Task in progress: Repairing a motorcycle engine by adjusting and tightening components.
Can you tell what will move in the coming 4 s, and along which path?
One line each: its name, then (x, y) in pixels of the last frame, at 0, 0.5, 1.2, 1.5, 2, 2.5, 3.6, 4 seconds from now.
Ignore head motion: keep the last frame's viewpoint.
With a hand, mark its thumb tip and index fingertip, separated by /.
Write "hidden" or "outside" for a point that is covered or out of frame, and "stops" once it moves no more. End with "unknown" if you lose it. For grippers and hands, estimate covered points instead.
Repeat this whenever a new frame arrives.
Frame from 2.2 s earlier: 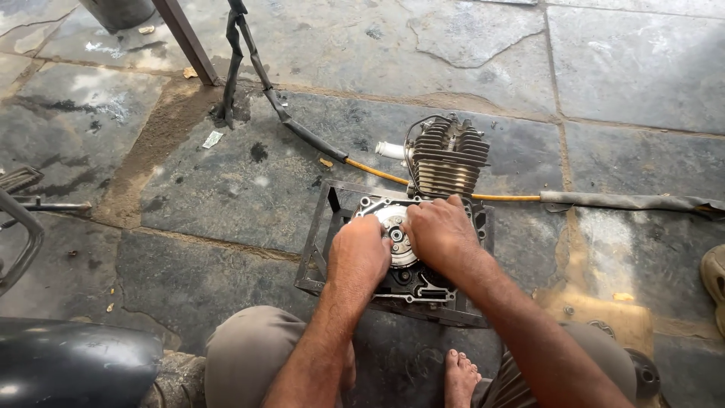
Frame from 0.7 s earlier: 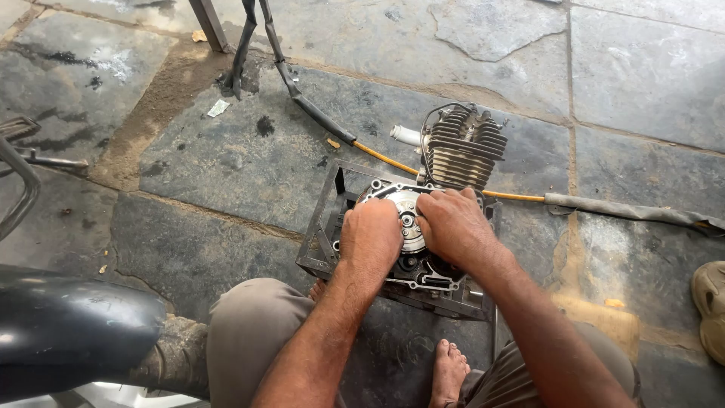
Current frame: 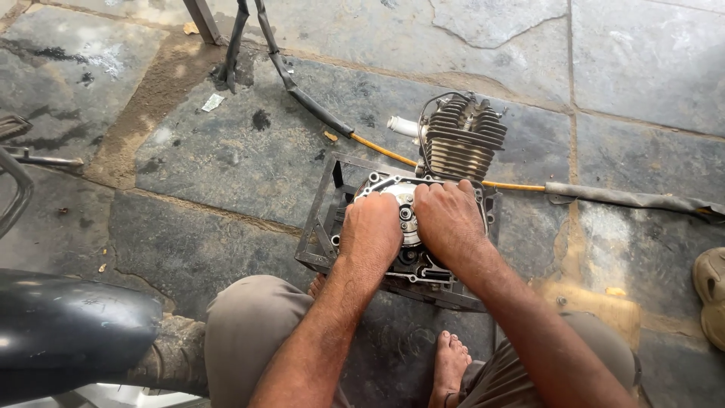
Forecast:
left hand: (389, 214)/(386, 215) (397, 216)/(385, 215) (395, 219)/(395, 216) (400, 198)/(387, 197) (399, 202)/(394, 198) (394, 202)/(395, 200) stops
right hand: (426, 204)/(428, 208) (428, 213)/(427, 211) (420, 208)/(432, 211) (423, 217)/(429, 213) (413, 224)/(426, 222) (426, 225)/(426, 225) (430, 232)/(423, 227) (427, 232)/(423, 226)

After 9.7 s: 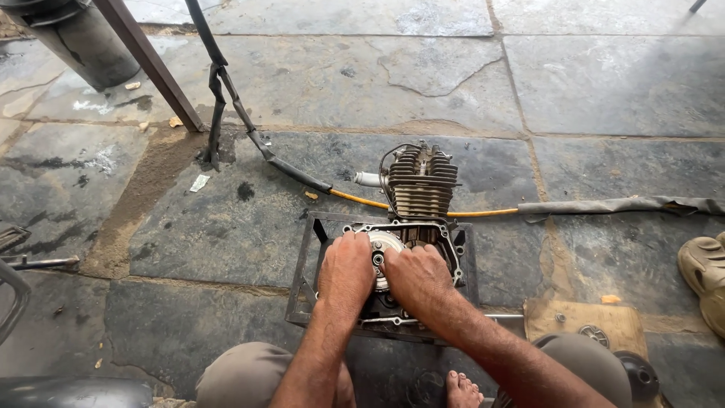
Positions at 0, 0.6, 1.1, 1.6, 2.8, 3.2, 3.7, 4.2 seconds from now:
left hand: (361, 254)/(361, 251) (364, 253)/(362, 247) (378, 271)/(355, 269) (389, 278)/(369, 274) (376, 280)/(374, 266) stops
right hand: (396, 272)/(401, 268) (388, 263)/(404, 266) (390, 246)/(377, 235) (388, 250)/(381, 248) (372, 252)/(382, 243) (374, 250)/(386, 242) (384, 248)/(379, 242) (378, 248)/(383, 243)

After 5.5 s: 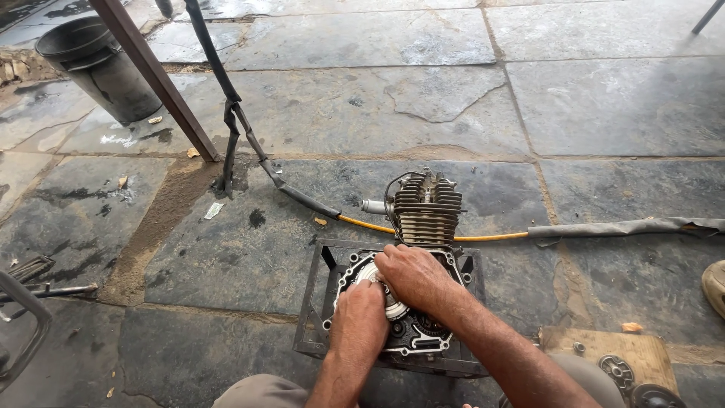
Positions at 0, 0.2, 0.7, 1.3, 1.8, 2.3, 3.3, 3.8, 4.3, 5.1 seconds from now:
left hand: (374, 303)/(377, 297) (387, 304)/(378, 297) (376, 304)/(378, 297) (379, 304)/(377, 298) (379, 304)/(378, 296) (378, 302)/(373, 296) (375, 301)/(374, 293) (378, 295)/(368, 295) (375, 281)/(363, 279) (372, 285)/(374, 279)
right hand: (385, 276)/(387, 271) (384, 280)/(388, 272) (384, 275)/(388, 270) (385, 276)/(386, 272) (386, 274)/(388, 270) (384, 277)/(391, 273) (394, 273)/(395, 269) (400, 288)/(400, 285) (395, 291)/(403, 283) (387, 305)/(403, 294)

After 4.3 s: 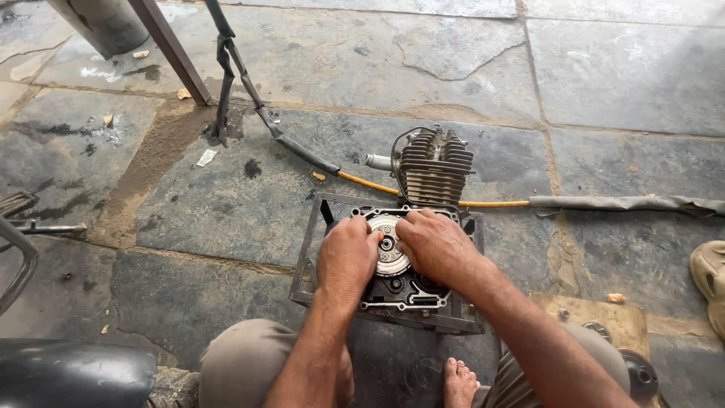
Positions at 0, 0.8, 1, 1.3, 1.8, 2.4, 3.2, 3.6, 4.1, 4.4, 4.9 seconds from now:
left hand: (378, 234)/(366, 232) (375, 239)/(376, 232) (381, 236)/(371, 232) (374, 240)/(377, 235) (374, 233)/(371, 233) (383, 236)/(373, 236) (383, 250)/(372, 246) (381, 251)/(367, 249) (368, 247)/(372, 245) (387, 255)/(373, 253) (377, 259)/(375, 256)
right hand: (398, 245)/(407, 238) (389, 259)/(405, 249) (394, 259)/(403, 248) (405, 255)/(404, 251) (404, 255)/(402, 252) (400, 239)/(406, 233) (404, 241)/(406, 239) (400, 243)/(402, 240) (405, 235)/(404, 233) (408, 221)/(405, 210) (389, 232)/(389, 227)

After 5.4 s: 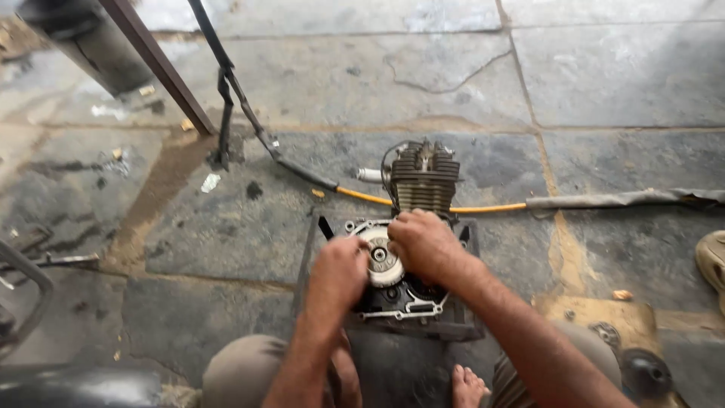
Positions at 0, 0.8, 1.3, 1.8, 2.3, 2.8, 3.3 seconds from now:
right hand: (392, 248)/(396, 242) (391, 259)/(396, 256) (395, 269)/(390, 260) (395, 263)/(396, 261) (398, 249)/(394, 245) stops

